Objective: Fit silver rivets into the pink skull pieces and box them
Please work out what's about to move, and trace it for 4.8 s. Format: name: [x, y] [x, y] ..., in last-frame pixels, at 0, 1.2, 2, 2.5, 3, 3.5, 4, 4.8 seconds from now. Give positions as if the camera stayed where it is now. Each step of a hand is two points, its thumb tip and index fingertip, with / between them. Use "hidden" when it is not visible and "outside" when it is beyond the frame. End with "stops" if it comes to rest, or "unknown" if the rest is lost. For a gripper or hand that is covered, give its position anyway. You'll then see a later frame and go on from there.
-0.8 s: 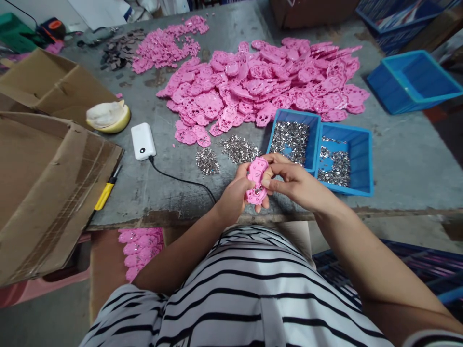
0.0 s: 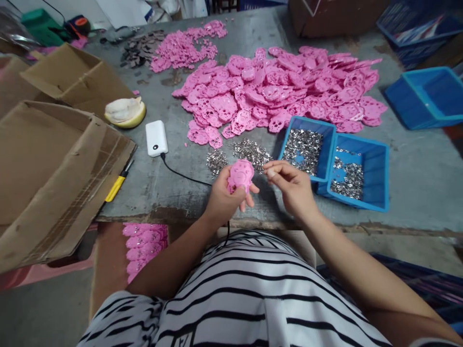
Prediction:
pink plastic skull piece: [240, 178] [210, 173] [218, 166] [221, 163] [219, 161] [223, 163] [228, 164] [234, 172]
small silver rivet: hidden hidden [235, 172] [233, 170] [236, 168] [239, 170] [246, 168] [245, 173]
left hand: [249, 187]/[243, 171] [220, 173]/[213, 168] [231, 173]/[221, 167] [232, 172]/[223, 165] [229, 169]/[222, 163] [237, 171]/[227, 165] [237, 163]/[234, 163] [247, 185]/[238, 158]
right hand: [265, 173]/[263, 179] [238, 172]/[236, 173] [236, 172]/[234, 170] [230, 174]/[234, 173] [238, 167]/[242, 168] [240, 167]/[245, 171] [244, 165]/[249, 170] [245, 173]/[249, 182]

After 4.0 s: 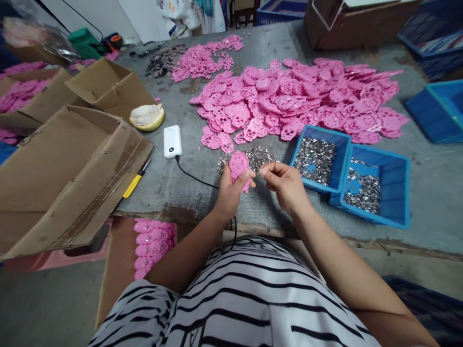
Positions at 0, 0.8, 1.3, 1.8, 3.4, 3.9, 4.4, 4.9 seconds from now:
pink plastic skull piece: [240, 169] [247, 177] [247, 178] [243, 174] hidden hidden hidden hidden
left hand: [249, 168]/[246, 168] [260, 190]/[251, 164] [260, 191]/[249, 162] [250, 185]/[248, 156] [159, 230]/[159, 231] [172, 226]/[171, 226] [174, 228]/[175, 229] [142, 228]/[136, 224]
right hand: [256, 171]/[261, 176] [257, 179]/[261, 188] [257, 179]/[261, 188] [256, 179]/[261, 178] [263, 205]/[269, 203] [260, 206]/[266, 205] [251, 166]/[251, 165] [222, 147]/[228, 141]

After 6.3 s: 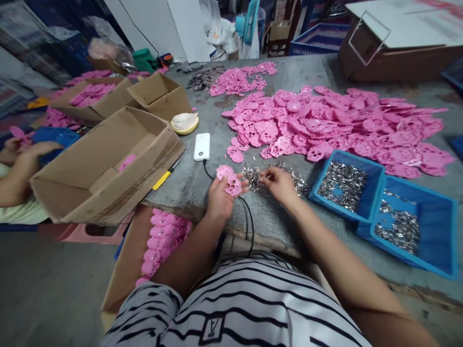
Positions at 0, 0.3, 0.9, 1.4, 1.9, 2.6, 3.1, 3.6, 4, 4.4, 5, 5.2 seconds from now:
pink plastic skull piece: [229, 180] [223, 180] [234, 186] [254, 197] [253, 187] [264, 180] [266, 187] [267, 187] [267, 186] [265, 187] [266, 195] [265, 196]
left hand: [229, 175]/[232, 172] [221, 176]/[224, 173] [251, 183]/[239, 180] [271, 201]/[263, 194] [272, 192]/[260, 185] [272, 182]/[267, 164] [279, 197]/[270, 172] [284, 196]/[271, 172] [279, 194]/[269, 169] [278, 195]/[268, 170] [273, 199]/[276, 184] [273, 199]/[275, 185]
right hand: [254, 181]/[255, 180] [244, 189]/[245, 193] [255, 185]/[256, 190] [265, 197]/[267, 204] [268, 191]/[271, 197] [281, 187]/[280, 195] [280, 189]/[281, 198] [281, 188]/[281, 196] [283, 189]/[287, 191] [306, 188]/[309, 190] [335, 189]/[331, 191] [342, 190]/[338, 190]

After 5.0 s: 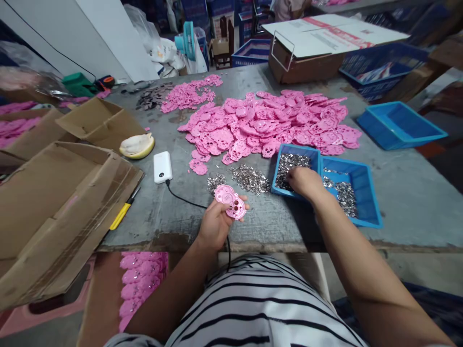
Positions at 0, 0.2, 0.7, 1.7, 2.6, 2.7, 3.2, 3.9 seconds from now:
pink plastic skull piece: [230, 201] [231, 202] [231, 202] [240, 199] [245, 201] [245, 201] [242, 198] [241, 197]
small silver rivet: hidden hidden hidden [257, 191] [252, 200] [252, 200] [254, 198] [250, 199]
left hand: [234, 205]/[235, 189] [234, 205]/[236, 189] [237, 206]/[236, 195] [260, 198]/[247, 192] [226, 180]/[252, 185] [226, 179]/[253, 186] [219, 183]/[248, 181] [215, 184]/[241, 178]
right hand: [289, 178]/[287, 180] [294, 177]/[292, 178] [295, 175]/[290, 176] [257, 191]/[259, 189] [253, 197]/[256, 204] [253, 198]/[256, 205] [254, 196]/[257, 204] [252, 196]/[253, 202]

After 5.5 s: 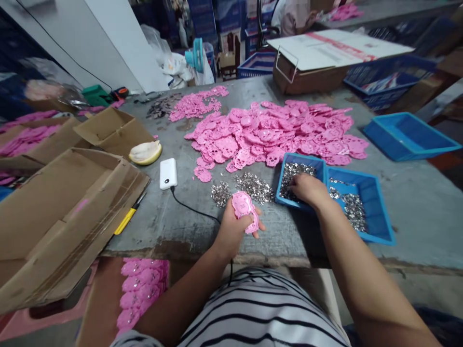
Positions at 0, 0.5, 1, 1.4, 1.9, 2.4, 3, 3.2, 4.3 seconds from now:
pink plastic skull piece: [245, 211] [246, 213] [232, 214] [222, 220] [231, 265] [255, 258] [268, 228] [270, 221] [248, 218]
left hand: [257, 217]/[247, 200] [255, 217]/[248, 201] [240, 218]/[234, 203] [232, 226]/[225, 207] [241, 276]/[234, 248] [274, 264]/[257, 238] [290, 228]/[271, 216] [293, 220]/[273, 211] [270, 226]/[251, 206]
right hand: [292, 188]/[291, 187] [294, 192]/[289, 192] [294, 187]/[290, 186] [305, 187]/[297, 182] [305, 207]/[306, 209] [270, 262]/[275, 257] [282, 228]/[278, 230] [283, 221]/[277, 223] [273, 223]/[272, 234]

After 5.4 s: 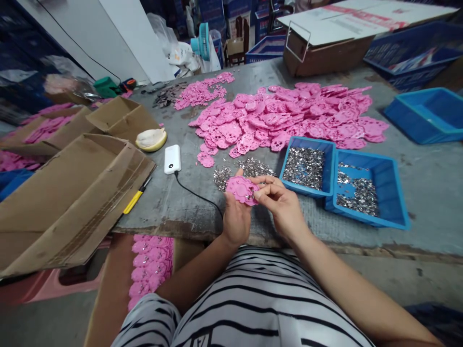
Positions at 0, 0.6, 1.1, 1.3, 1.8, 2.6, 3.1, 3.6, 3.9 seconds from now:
pink plastic skull piece: [242, 190] [246, 188] [254, 192] [257, 193] [260, 196] [259, 196] [258, 196] [256, 196] [264, 192]
blue tray partly filled with silver rivets: [367, 189] [367, 189] [367, 189] [367, 189] [367, 189] [367, 189] [367, 189] [377, 164] [372, 162]
left hand: [225, 186]/[243, 170] [230, 183]/[247, 169] [268, 197]/[256, 180] [270, 201]/[261, 186] [273, 202]/[265, 189] [271, 201]/[263, 188] [270, 200]/[262, 188] [268, 200]/[261, 187] [280, 196]/[270, 185]
right hand: [253, 192]/[256, 200] [258, 191]/[264, 193] [344, 189]/[340, 187] [342, 190]/[336, 191] [347, 183]/[346, 183] [344, 182]/[341, 187] [311, 181]/[303, 185] [320, 178]/[318, 182] [287, 191]/[291, 192]

